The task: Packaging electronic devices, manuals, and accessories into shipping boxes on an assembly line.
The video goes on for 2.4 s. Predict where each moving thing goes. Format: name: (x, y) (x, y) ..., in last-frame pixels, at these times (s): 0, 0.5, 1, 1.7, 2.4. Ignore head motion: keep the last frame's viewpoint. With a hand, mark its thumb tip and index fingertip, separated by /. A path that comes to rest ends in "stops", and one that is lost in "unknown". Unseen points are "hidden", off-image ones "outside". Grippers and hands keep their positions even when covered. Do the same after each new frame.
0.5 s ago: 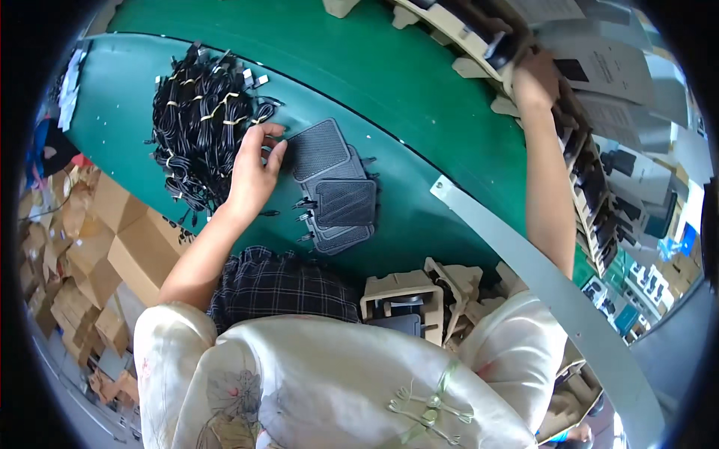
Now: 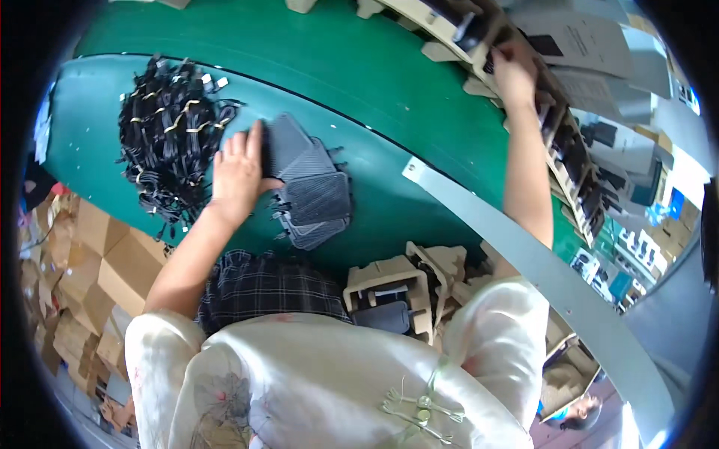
dark grey ribbed plastic plate: (285, 144) (279, 115) (517, 132) (566, 113) hidden
left hand: (273, 175)/(259, 124) (259, 136)/(260, 132) (471, 132)/(481, 137) (323, 159)/(323, 153) (301, 179)/(287, 155)
right hand: (495, 46)/(499, 46) (498, 67)/(505, 63) (521, 103)/(498, 74) (591, 112)/(593, 105) (570, 147)/(577, 134)

